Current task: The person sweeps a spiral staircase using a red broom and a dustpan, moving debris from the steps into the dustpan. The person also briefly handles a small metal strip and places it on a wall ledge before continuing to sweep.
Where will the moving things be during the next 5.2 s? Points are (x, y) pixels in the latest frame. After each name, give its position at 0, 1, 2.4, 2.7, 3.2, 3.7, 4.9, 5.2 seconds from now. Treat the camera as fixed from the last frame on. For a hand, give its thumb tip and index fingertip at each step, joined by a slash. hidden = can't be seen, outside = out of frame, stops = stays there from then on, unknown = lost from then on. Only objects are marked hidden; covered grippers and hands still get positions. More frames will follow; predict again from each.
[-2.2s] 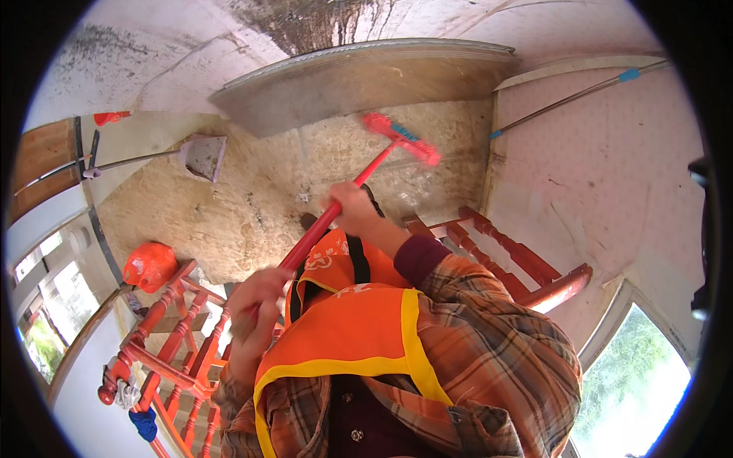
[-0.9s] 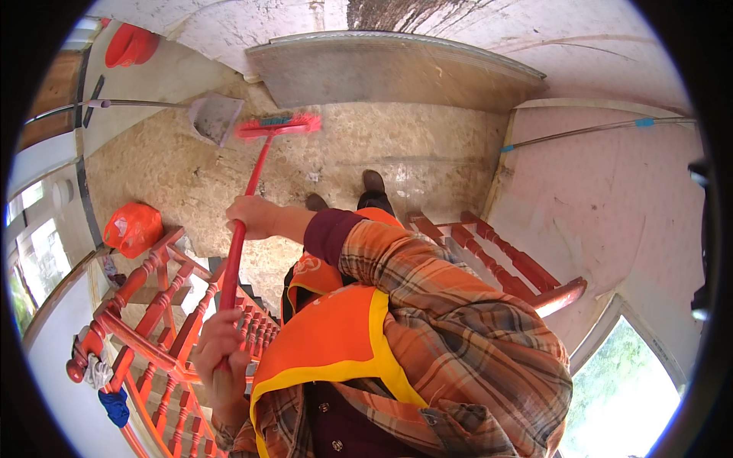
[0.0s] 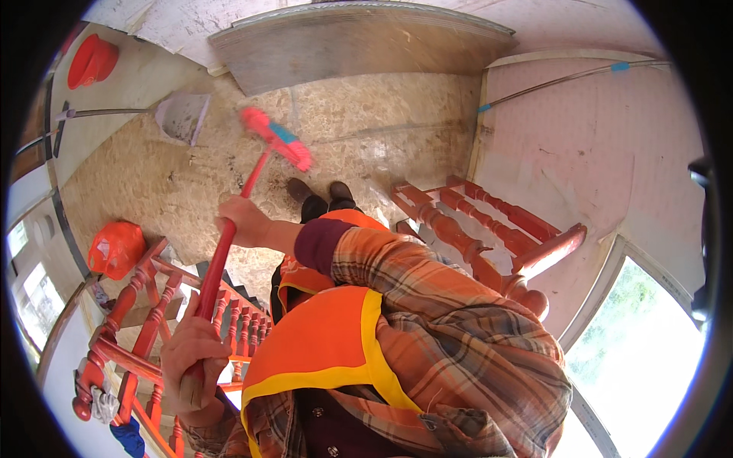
red broom: (252, 181) (160, 237) (229, 94) (206, 153) (315, 274) (294, 248) (286, 218) (363, 189)
left hand: (226, 352)/(224, 355) (238, 390)/(218, 384) (372, 235)/(371, 232) (403, 225)/(401, 222) (479, 242)/(480, 242) (533, 314)/(541, 320) (528, 313)/(534, 319) (530, 313)/(536, 317)
right hand: (222, 227)/(229, 225) (201, 241)/(207, 240) (234, 68)/(232, 74) (201, 104)/(197, 106) (296, 259)/(304, 258) (254, 234)/(252, 231) (240, 198)/(246, 199) (338, 171)/(338, 169)

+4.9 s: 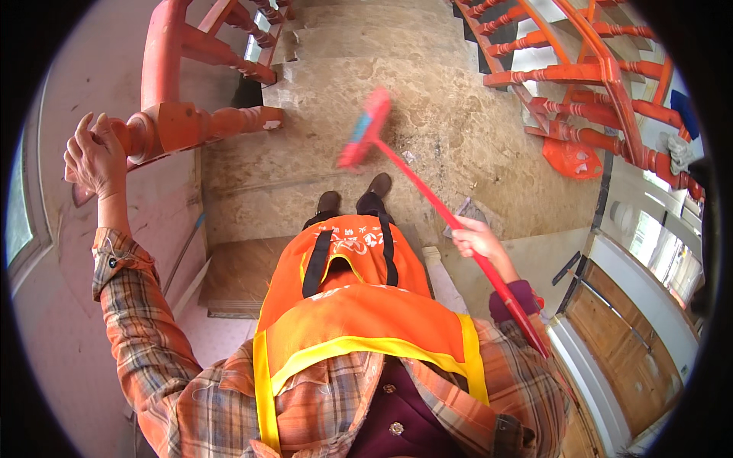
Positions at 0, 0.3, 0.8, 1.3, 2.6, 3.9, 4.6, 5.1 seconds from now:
red broom: (419, 183) (339, 194) (487, 200) (466, 117) (515, 160) (550, 57) (527, 50) (518, 26)
left hand: (102, 120)/(90, 115) (100, 116)/(88, 112) (98, 120)/(88, 118) (88, 131)/(78, 130) (450, 106)/(455, 97) (524, 105)/(529, 104) (513, 108)/(519, 107) (544, 96)/(550, 92)
right hand: (454, 233)/(448, 216) (363, 217)/(363, 219) (503, 230)/(503, 231) (479, 147)/(478, 148) (514, 202)/(510, 197) (606, 163)/(605, 175) (592, 143)/(593, 150) (636, 187)/(630, 184)

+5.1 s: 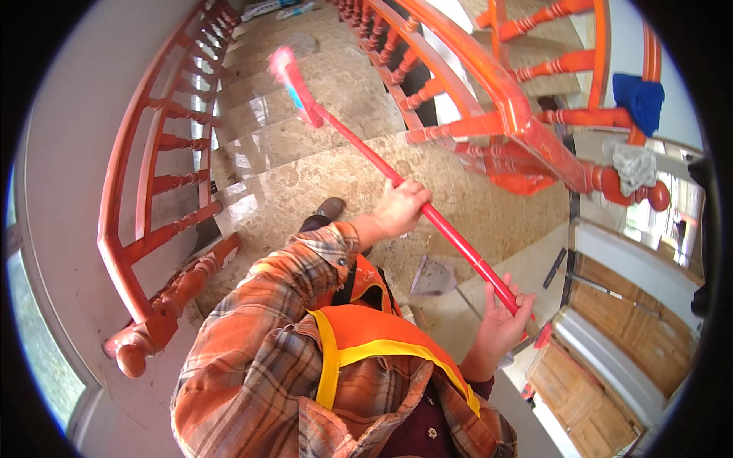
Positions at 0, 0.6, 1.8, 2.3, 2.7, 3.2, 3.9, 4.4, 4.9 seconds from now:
red broom: (366, 151) (362, 182) (272, 217) (304, 187) (395, 206) (429, 213) (487, 250) (498, 261) (495, 287)
left hand: (420, 210)/(425, 203) (404, 232)/(405, 231) (283, 211)/(282, 211) (360, 212)/(363, 204) (429, 248)/(432, 243) (427, 257)/(431, 254) (471, 285)/(473, 283) (467, 286)/(469, 286) (459, 311)/(463, 311)
right hand: (527, 296)/(518, 296) (466, 298)/(457, 300) (314, 214)/(312, 220) (446, 274)/(442, 287) (492, 318)/(483, 324) (487, 334)/(481, 336) (515, 356)/(511, 353) (494, 359)/(492, 357) (486, 391)/(483, 388)

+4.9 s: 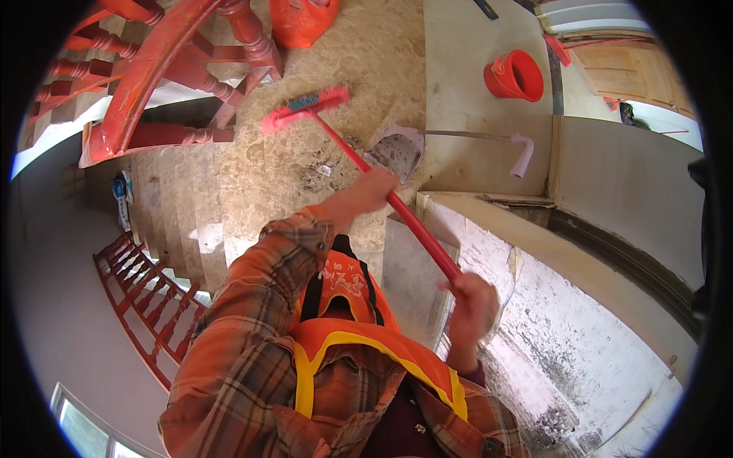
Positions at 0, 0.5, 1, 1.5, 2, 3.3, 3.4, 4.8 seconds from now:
red broom: (349, 151) (339, 224) (338, 229) (401, 224) (451, 275) (389, 227) (388, 229) (370, 212)
long-handled lilac dustpan: (395, 151) (395, 151) (395, 151) (395, 151) (395, 151) (318, 107) (319, 107) (330, 111)
left hand: (388, 195)/(391, 190) (384, 266)/(390, 261) (379, 235)/(382, 232) (431, 286)/(441, 276) (510, 153)/(527, 157) (294, 39)/(284, 27) (294, 39)/(284, 27) (284, 59)/(285, 53)
right hand: (480, 286)/(466, 290) (469, 389)/(455, 397) (443, 342)/(444, 352) (483, 323)/(468, 313) (437, 373)/(437, 347) (346, 283)/(362, 277) (341, 289)/(359, 282) (321, 286)/(338, 276)

